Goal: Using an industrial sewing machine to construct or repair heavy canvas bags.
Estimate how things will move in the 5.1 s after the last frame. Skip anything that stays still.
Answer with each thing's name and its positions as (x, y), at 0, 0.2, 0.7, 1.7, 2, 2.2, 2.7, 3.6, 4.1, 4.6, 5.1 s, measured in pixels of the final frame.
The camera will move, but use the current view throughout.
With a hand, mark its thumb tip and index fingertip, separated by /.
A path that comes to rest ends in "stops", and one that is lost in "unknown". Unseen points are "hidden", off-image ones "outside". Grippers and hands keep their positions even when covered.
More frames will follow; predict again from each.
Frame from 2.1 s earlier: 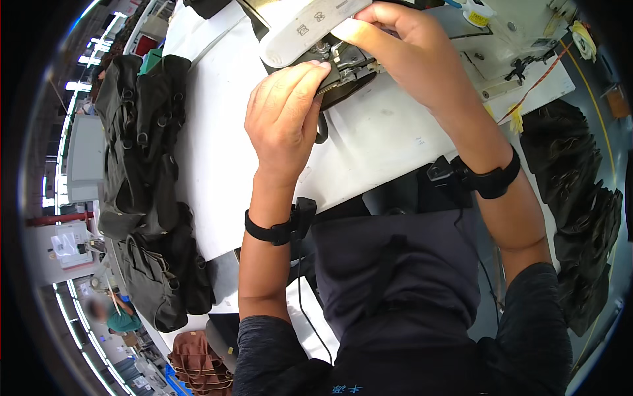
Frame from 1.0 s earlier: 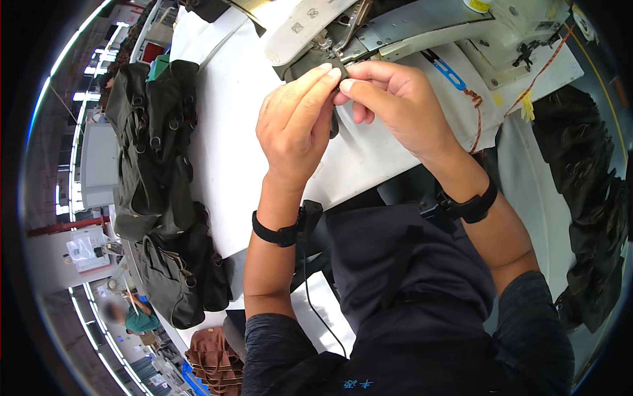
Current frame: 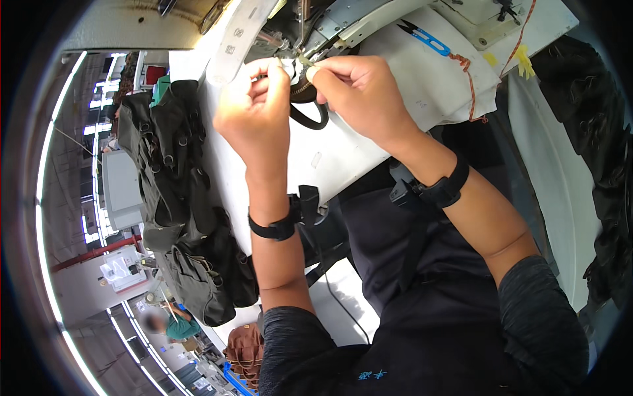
olive canvas bag with handles and brass zipper: (302, 87) (305, 87) (303, 87) (276, 67) (279, 67) (277, 68) (279, 67) (265, 68) (293, 64) (299, 77) (303, 79)
left hand: (282, 68)/(278, 65) (298, 71)/(291, 62) (296, 73)/(292, 63) (307, 99)/(301, 65) (301, 100)/(301, 62) (304, 101)/(301, 66) (303, 82)/(299, 73) (302, 77)/(298, 67) (296, 77)/(295, 66) (299, 79)/(296, 69) (293, 75)/(294, 66)
right hand: (318, 75)/(337, 96) (316, 76)/(333, 95) (316, 77)/(330, 93) (319, 75)/(325, 97) (319, 77)/(322, 97) (317, 72)/(323, 96) (314, 70)/(319, 89) (315, 67)/(314, 80) (315, 73)/(307, 85) (317, 66)/(308, 81) (323, 70)/(325, 92)

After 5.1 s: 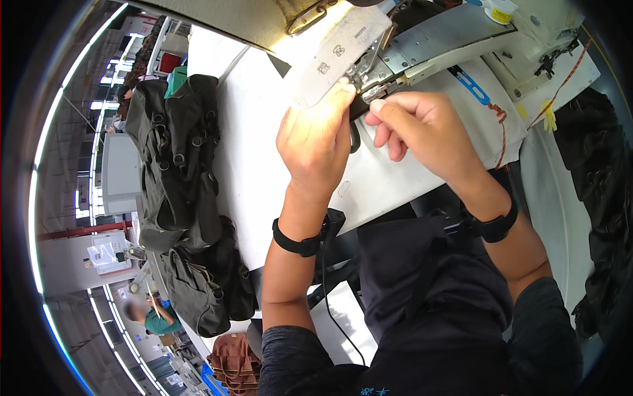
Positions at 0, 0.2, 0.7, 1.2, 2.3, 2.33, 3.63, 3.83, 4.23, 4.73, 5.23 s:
olive canvas bag with handles and brass zipper: (354, 107) (353, 105) (355, 105) (353, 103) (276, 76) (274, 77) (348, 209) (351, 208) (345, 206) (348, 200) (345, 193)
left hand: (341, 99)/(349, 92) (339, 96)/(349, 88) (342, 93)/(348, 86) (344, 94)/(349, 87) (369, 159)/(340, 94) (367, 157)/(337, 97) (338, 92)/(336, 88) (342, 86)/(347, 93) (356, 101)/(354, 91) (359, 102)/(354, 90) (353, 90)/(348, 74)
right hand: (379, 103)/(374, 124) (399, 74)/(398, 98) (367, 61)/(374, 81) (368, 56)/(377, 77) (371, 56)/(372, 72) (370, 56)/(372, 72) (380, 114)/(366, 126) (377, 101)/(366, 117) (375, 115)/(365, 121) (389, 124)/(376, 121) (390, 113)/(371, 105)

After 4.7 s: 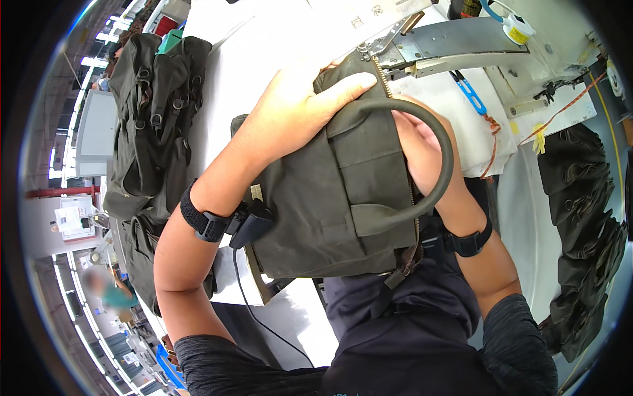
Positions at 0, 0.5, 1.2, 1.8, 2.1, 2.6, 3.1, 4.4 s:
olive canvas bag with handles and brass zipper: (331, 183) (329, 175) (335, 168) (332, 172) (334, 201) (341, 205) (340, 201) (348, 159)
left hand: (363, 83)/(358, 71) (359, 69)/(355, 55) (349, 42)/(352, 32) (357, 22)/(368, 20) (318, 136)/(311, 107) (392, 218)/(398, 212) (391, 218)/(399, 226) (362, 195)/(372, 159)
right hand: (389, 112)/(374, 106) (391, 101)/(372, 90) (414, 121)/(406, 134) (413, 141)/(408, 143) (414, 197)/(415, 196) (417, 201)/(401, 214) (415, 206)/(403, 217) (410, 207)/(401, 225)

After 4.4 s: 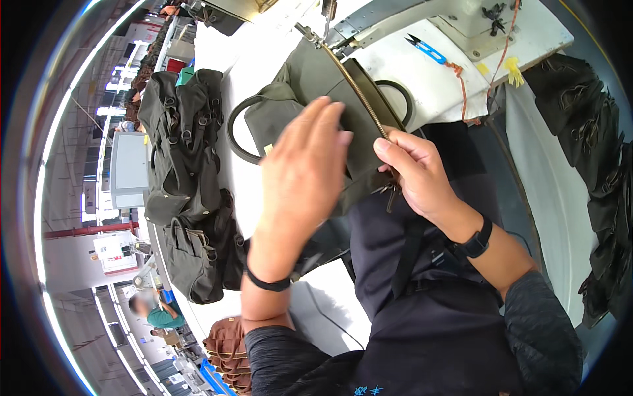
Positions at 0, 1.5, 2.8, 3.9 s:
olive canvas bag with handles and brass zipper: (318, 114) (283, 105) (283, 99) (272, 79)
left hand: (336, 138)/(334, 109) (349, 82)/(332, 59) (347, 101)/(332, 75) (326, 72)/(320, 64)
right hand: (379, 140)/(379, 160) (368, 101)/(357, 114) (348, 72)/(348, 90) (336, 57)/(336, 72)

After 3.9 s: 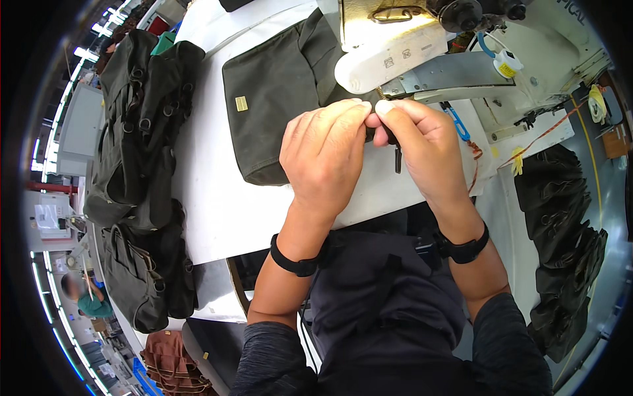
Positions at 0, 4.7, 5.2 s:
left hand: (358, 117)/(361, 108) (346, 101)/(356, 92) (351, 103)/(359, 93)

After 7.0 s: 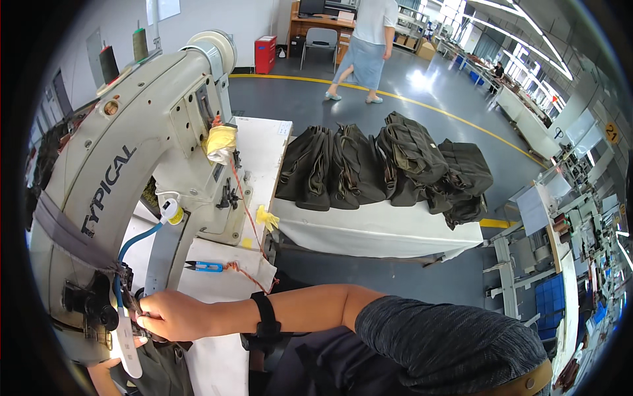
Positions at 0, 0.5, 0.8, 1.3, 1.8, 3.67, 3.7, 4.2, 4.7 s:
olive canvas bag with handles and brass zipper: (163, 368) (170, 381) (186, 384) (190, 390) (219, 388) (223, 378) (224, 377) (220, 378) (219, 381)
left hand: (132, 330)/(121, 306) (141, 333)/(131, 315) (156, 333)/(152, 318) (152, 331)/(155, 327) (153, 334)/(162, 325) (163, 341)/(163, 336) (166, 340)/(164, 336) (164, 333)/(165, 332) (172, 342)/(162, 333)
right hand: (144, 319)/(153, 319) (144, 313)/(157, 319) (147, 312)/(156, 322) (168, 331)/(157, 316) (170, 313)/(157, 314) (175, 333)/(175, 335) (176, 333)/(174, 335) (172, 328)/(173, 337) (180, 336)/(175, 339)

